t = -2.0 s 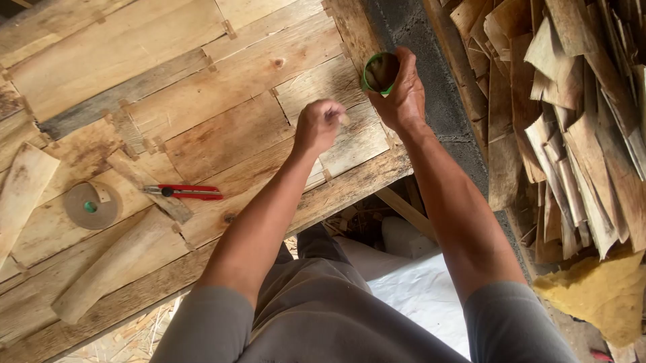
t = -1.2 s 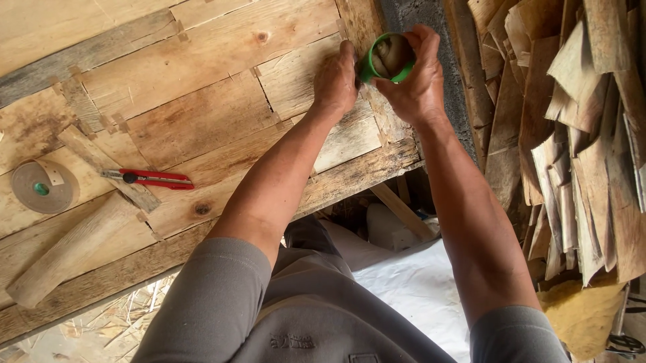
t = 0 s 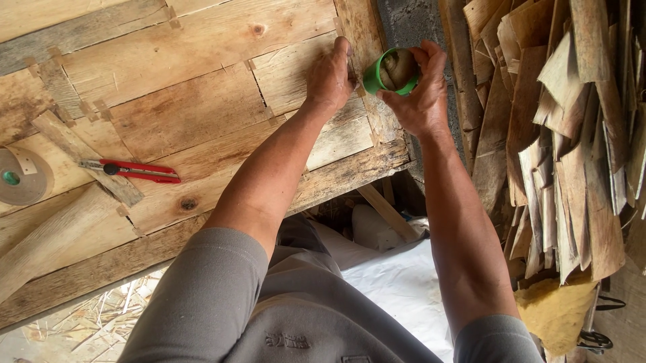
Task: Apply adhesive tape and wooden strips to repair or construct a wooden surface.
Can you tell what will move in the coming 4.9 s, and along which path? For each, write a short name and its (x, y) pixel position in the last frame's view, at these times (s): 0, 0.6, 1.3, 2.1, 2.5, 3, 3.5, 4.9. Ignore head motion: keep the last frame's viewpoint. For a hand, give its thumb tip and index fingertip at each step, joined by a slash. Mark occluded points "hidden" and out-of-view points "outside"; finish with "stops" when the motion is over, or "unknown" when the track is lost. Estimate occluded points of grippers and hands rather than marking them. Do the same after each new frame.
green cup with sponge: (394, 72) (391, 85) (389, 87) (393, 66) (389, 63) (378, 64) (387, 76) (387, 76)
left hand: (352, 81)/(344, 52) (345, 75)/(347, 47) (339, 108)/(352, 89) (349, 115)/(359, 81) (350, 113)/(360, 81) (350, 115)/(361, 83) (351, 117)/(362, 90) (346, 117)/(357, 89)
right hand: (376, 92)/(423, 42) (375, 104)/(411, 61) (374, 103)/(410, 63) (378, 83)/(421, 37) (373, 78)/(415, 35) (359, 84)/(397, 40) (400, 109)/(396, 100) (384, 125)/(369, 91)

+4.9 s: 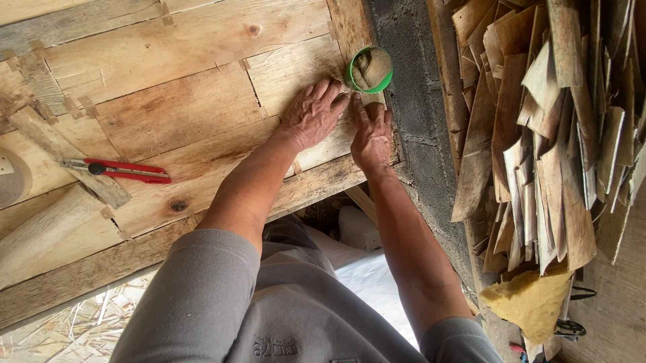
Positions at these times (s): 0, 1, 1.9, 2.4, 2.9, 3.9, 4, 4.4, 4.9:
red utility knife: (119, 170) (119, 170) (119, 170) (119, 170) (119, 170) (119, 170) (147, 199) (156, 197) (148, 196)
roll of brown tape: (9, 177) (9, 177) (9, 177) (9, 177) (9, 177) (9, 177) (9, 177) (47, 197) (40, 198)
left hand: (335, 119)/(345, 93) (344, 120)/(347, 83) (292, 150)/(287, 119) (170, 315)/(170, 304) (164, 305)/(183, 303) outside outside outside outside
right hand: (371, 128)/(357, 95) (374, 130)/(353, 93) (368, 152)/(371, 124) (334, 242)/(356, 223) (290, 289)/(294, 281) (148, 240)/(139, 218) (139, 240)/(125, 217) (154, 229)/(148, 218) (144, 235)/(139, 226)

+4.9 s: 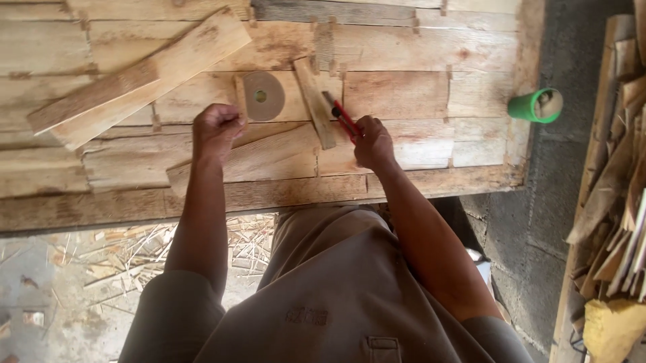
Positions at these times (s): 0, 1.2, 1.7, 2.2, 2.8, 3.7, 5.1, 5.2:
red utility knife: (344, 118) (270, 124) (269, 124) (362, 124) stops
roll of brown tape: (260, 96) (266, 96) (263, 95) (268, 79) stops
small piece of brown tape: hidden hidden hidden (232, 142) (332, 153) (485, 133) (536, 95) (537, 98)
left hand: (243, 118)/(238, 111) (244, 130)/(241, 108) (241, 128)/(238, 106) (232, 140)/(183, 102) (332, 158)/(327, 129) (480, 138)/(480, 133) (530, 89)/(527, 77) (536, 93)/(523, 78)
right hand: (357, 136)/(358, 128) (298, 132)/(293, 128) (294, 133)/(294, 130) (372, 145)/(374, 136) (364, 146)/(361, 141) (492, 139)/(492, 135) (542, 104)/(554, 98) (540, 105)/(552, 100)

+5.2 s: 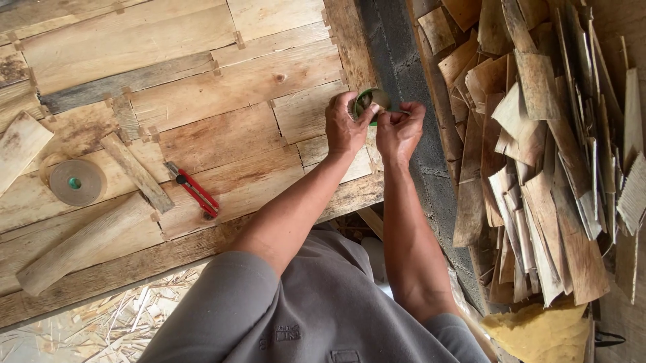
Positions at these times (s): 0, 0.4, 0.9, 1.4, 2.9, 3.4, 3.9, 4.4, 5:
small piece of brown tape: (382, 110) (382, 110) (390, 111) (378, 108) (383, 120) (300, 160) (293, 161) (293, 167) (289, 167)
left hand: (376, 106)/(354, 94) (378, 103)/(358, 101) (378, 103)/(361, 101) (375, 109)/(368, 111) (350, 112)/(346, 109) (295, 182)/(303, 177) (299, 194)/(305, 175) stops
right hand: (389, 116)/(401, 106) (386, 113)/(401, 105) (398, 123)/(413, 111) (385, 112)/(402, 104) (395, 119)/(394, 124) (312, 154)/(315, 155) (305, 143)/(304, 142) (302, 148)/(306, 142) (296, 156)/(312, 142)

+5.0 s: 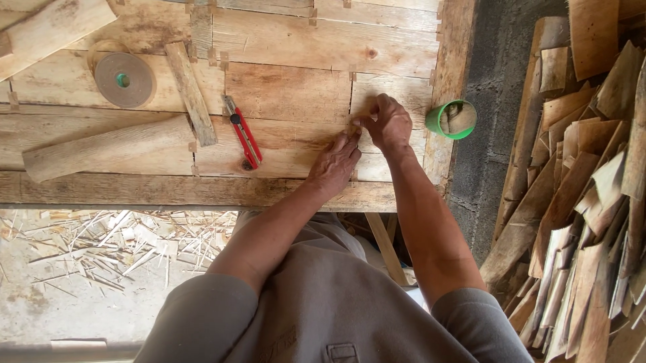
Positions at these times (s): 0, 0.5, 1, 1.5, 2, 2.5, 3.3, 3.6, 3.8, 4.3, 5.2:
red utility knife: (242, 132) (242, 132) (242, 132) (242, 132) (242, 132) (242, 132) (242, 132) (242, 132) (242, 132) (232, 129) (228, 135)
roll of brown tape: (123, 80) (123, 80) (123, 80) (123, 80) (123, 80) (123, 80) (123, 80) (123, 80) (123, 80) (123, 80) (155, 91)
small piece of brown tape: (354, 128) (357, 126) (356, 126) (355, 127) (354, 126) (354, 124) (366, 120) stops
left hand: (342, 166)/(353, 147) (342, 168)/(353, 150) (341, 167)/(350, 146) (342, 169)/(351, 148) (343, 168)/(349, 146) (339, 166)/(351, 145) (336, 167)/(341, 153) (271, 199)/(271, 194) (215, 180)/(213, 181) (111, 137)/(109, 136) (134, 53)/(133, 54)
right hand: (354, 123)/(374, 115) (359, 120)/(373, 115) (356, 125)/(375, 112) (355, 124)/(375, 111) (358, 120)/(373, 112) (360, 122)/(374, 114) (351, 203)/(352, 200) (334, 207)/(334, 205) (293, 178)/(296, 173) (234, 151)/(243, 132) (224, 149)/(239, 134)

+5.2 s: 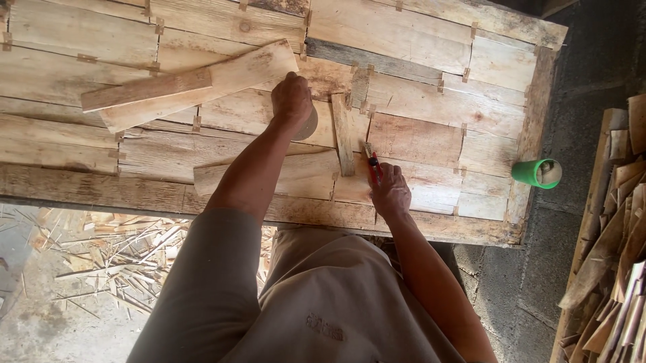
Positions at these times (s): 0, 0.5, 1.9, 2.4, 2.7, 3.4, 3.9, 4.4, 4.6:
red utility knife: (374, 165) (386, 158) (303, 134) (306, 135) (357, 132) (370, 138) stops
roll of brown tape: (302, 121) (299, 117) (301, 115) (298, 113) (307, 102) stops
small piece of brown tape: hidden hidden hidden hidden (277, 135) (367, 159) (428, 172) (508, 178) (528, 172)
left hand: (307, 91)/(303, 91) (285, 93)/(286, 88) (287, 136)/(289, 121) (283, 134)/(285, 118) (284, 141)/(263, 115) (361, 160)/(361, 146) (429, 173)/(433, 158) (509, 176)/(515, 167) (527, 169)/(536, 159)
right hand: (370, 177)/(382, 166) (384, 172)/(390, 166) (325, 138)/(316, 132) (323, 143)/(322, 140) (359, 145)/(361, 141) (381, 161)/(377, 152) (428, 177)/(427, 178) (506, 182)/(508, 183) (528, 175)/(530, 176)

